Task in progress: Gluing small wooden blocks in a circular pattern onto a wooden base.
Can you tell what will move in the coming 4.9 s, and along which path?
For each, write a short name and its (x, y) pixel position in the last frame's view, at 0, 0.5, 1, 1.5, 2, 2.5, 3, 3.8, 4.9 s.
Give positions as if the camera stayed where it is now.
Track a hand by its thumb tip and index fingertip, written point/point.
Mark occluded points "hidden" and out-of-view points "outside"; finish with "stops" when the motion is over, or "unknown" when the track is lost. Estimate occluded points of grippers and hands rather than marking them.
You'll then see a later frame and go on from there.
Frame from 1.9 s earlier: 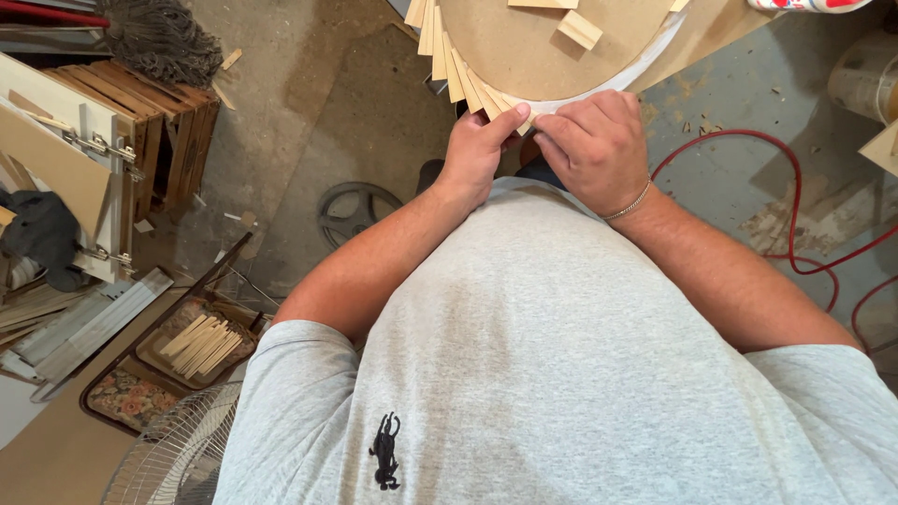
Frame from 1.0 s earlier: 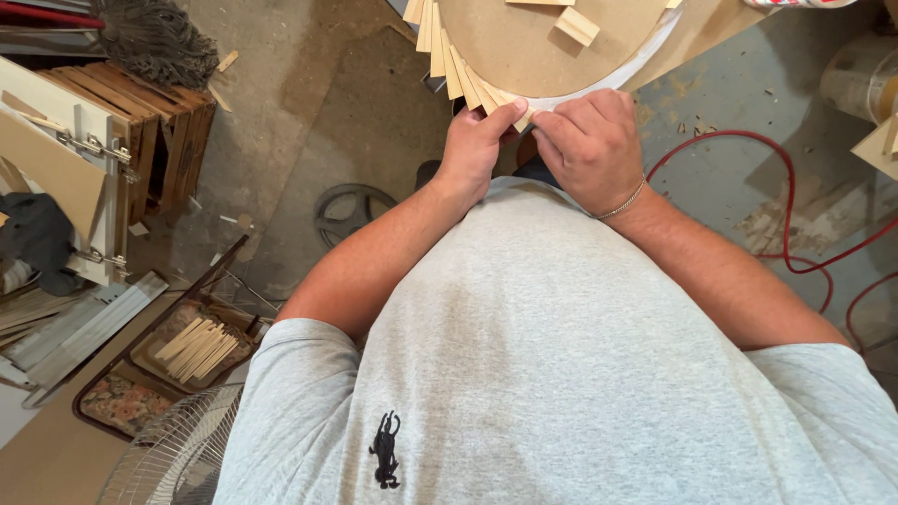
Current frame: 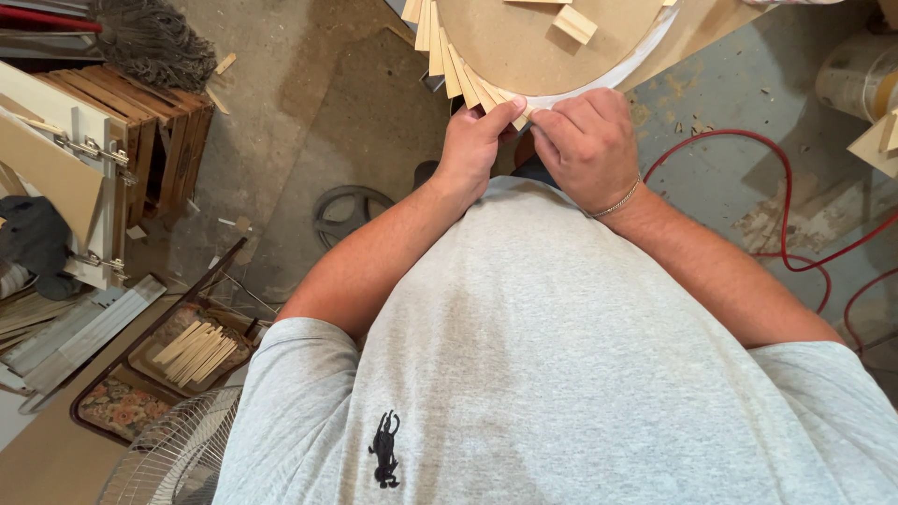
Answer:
pale wooden wedge: outside outside outside outside (607, 17) (633, 117) (612, 154) (566, 118) (527, 100)
left hand: (520, 101)/(515, 101) (516, 102)/(516, 94) (521, 103)/(519, 95) (464, 86)/(491, 89) (522, 95)/(513, 104) (516, 125)/(521, 133) (582, 145)/(582, 131) (459, 109)/(473, 127) (524, 92)/(510, 99)
right hand: (539, 114)/(536, 118) (554, 112)/(556, 108) (586, 32)/(604, 11) outside (618, 48)/(659, 14) (658, 123)/(673, 96) (644, 160)/(658, 151) (584, 133)/(600, 119) (536, 124)/(555, 106)

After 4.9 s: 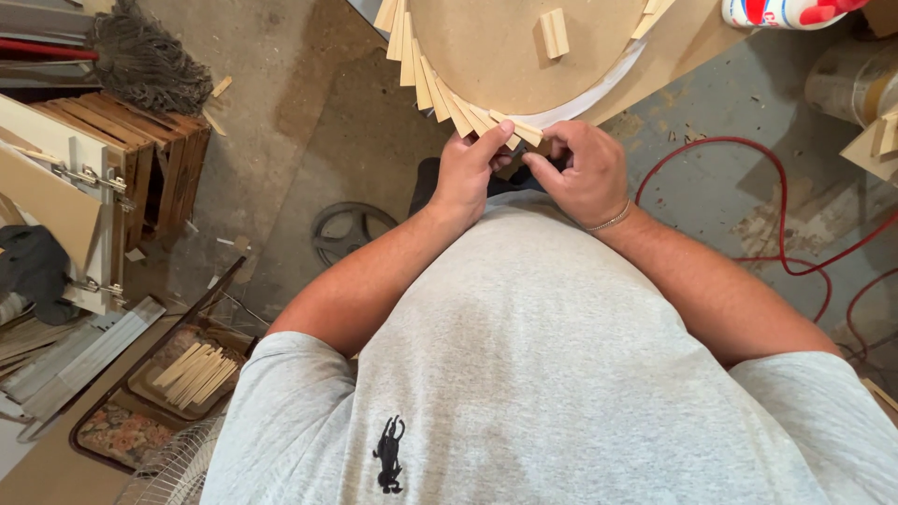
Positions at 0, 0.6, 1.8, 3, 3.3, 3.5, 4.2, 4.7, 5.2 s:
right hand: (528, 151)/(546, 134) (531, 145)/(538, 130) (529, 146)/(543, 134) (529, 144)/(540, 132) (529, 144)/(540, 133) (522, 149)/(541, 129) (533, 150)/(526, 142) stops

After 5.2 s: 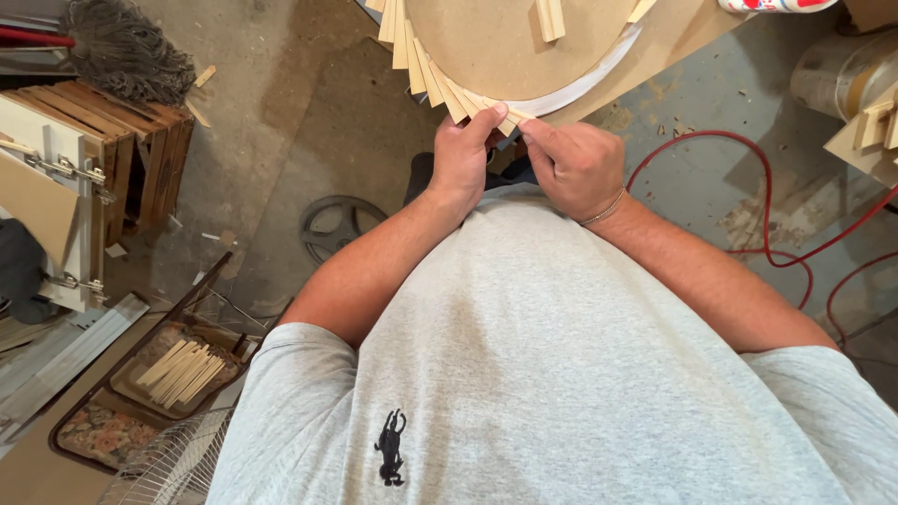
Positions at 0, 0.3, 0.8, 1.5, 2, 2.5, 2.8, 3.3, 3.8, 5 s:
pale wooden wedge: hidden hidden outside (554, 32) (553, 152) (547, 156) (540, 119) (526, 117) stops
left hand: (508, 105)/(492, 102) (513, 101)/(496, 97) (481, 104)/(481, 91) (493, 141)/(489, 136) (526, 168)/(531, 155) (519, 166)/(519, 148) (503, 170)/(488, 174) (509, 129)/(495, 120) (522, 112)/(504, 114) (521, 111)/(502, 118)
right hand: (533, 135)/(527, 127) (536, 140)/(538, 119) (581, 26)/(590, 57) (575, 48)/(587, 31) (567, 154)/(573, 139) (566, 160)/(570, 144) (554, 132)/(562, 116) (544, 128)/(551, 114) (542, 129)/(549, 112) (539, 134)/(540, 131)

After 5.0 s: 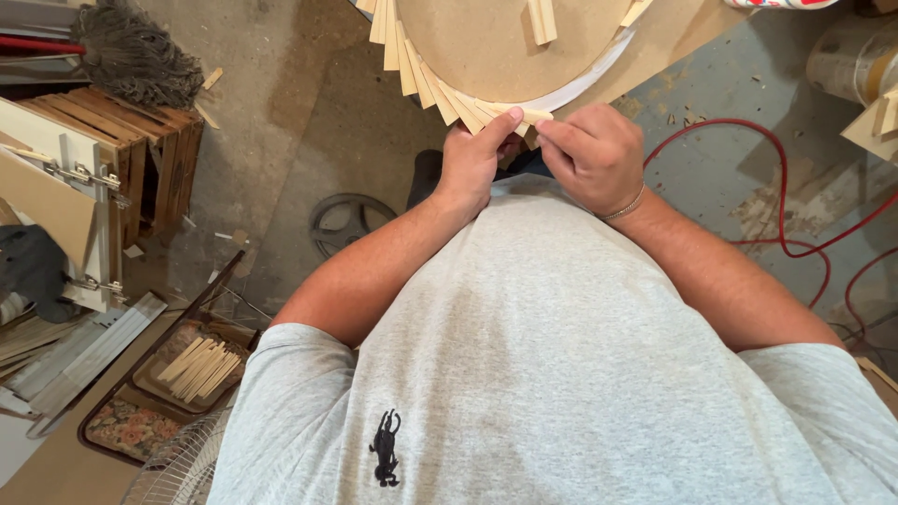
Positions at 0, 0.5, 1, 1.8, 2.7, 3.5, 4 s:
notched wooden wedge: hidden hidden hidden hidden hidden outside (554, 61)
left hand: (523, 109)/(505, 116) (523, 109)/(505, 114) (524, 111)/(506, 116) (525, 108)/(507, 115) (514, 117)/(499, 106) (425, 105)/(452, 101) (408, 134)/(439, 146)
right hand: (542, 133)/(543, 129) (542, 133)/(541, 126) (542, 134)/(543, 128) (543, 134)/(543, 127) (561, 123)/(568, 108) outside (590, 68)/(585, 64)

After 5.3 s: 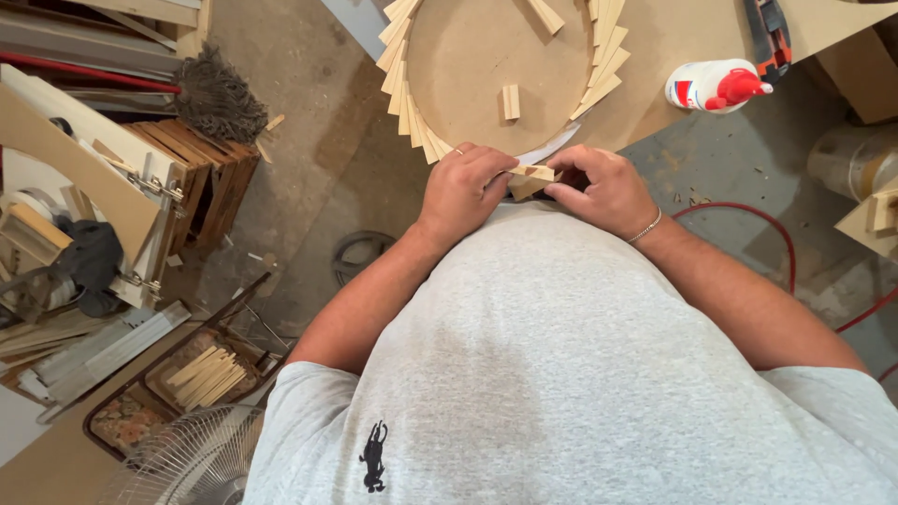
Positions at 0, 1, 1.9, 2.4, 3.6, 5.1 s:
notched wooden wedge: (530, 174) (509, 170) (523, 166) outside outside hidden
pale wooden wedge: (544, 14) (544, 14) (544, 14) (544, 14) (501, 147) (514, 171)
left hand: (506, 175)/(513, 165) (408, 169)/(411, 173) (419, 184)/(422, 192) (447, 177)/(447, 192) (479, 184)/(459, 133) (473, 198)/(474, 198)
right hand: (548, 186)/(550, 165) (530, 180)/(533, 174) (541, 177)/(546, 165) outside (512, 166)/(511, 140) (525, 181)/(532, 169)

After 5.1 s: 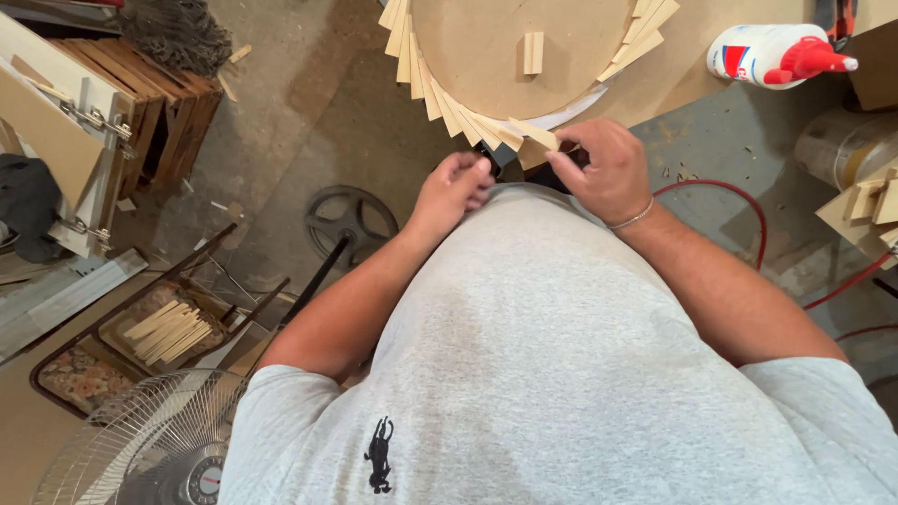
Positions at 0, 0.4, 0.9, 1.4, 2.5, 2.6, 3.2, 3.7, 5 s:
pale wooden wedge: (535, 135) (521, 133) stops
left hand: (484, 163)/(482, 162) (497, 132)/(496, 129) (507, 130)/(496, 121) (509, 123)/(498, 123) (481, 110)/(488, 121) (476, 109)/(487, 121) (509, 120)/(495, 118) stops
right hand: (547, 148)/(557, 134) (534, 145)/(544, 133) (533, 148)/(542, 130) (536, 147)/(541, 132) (534, 140)/(525, 142) stops

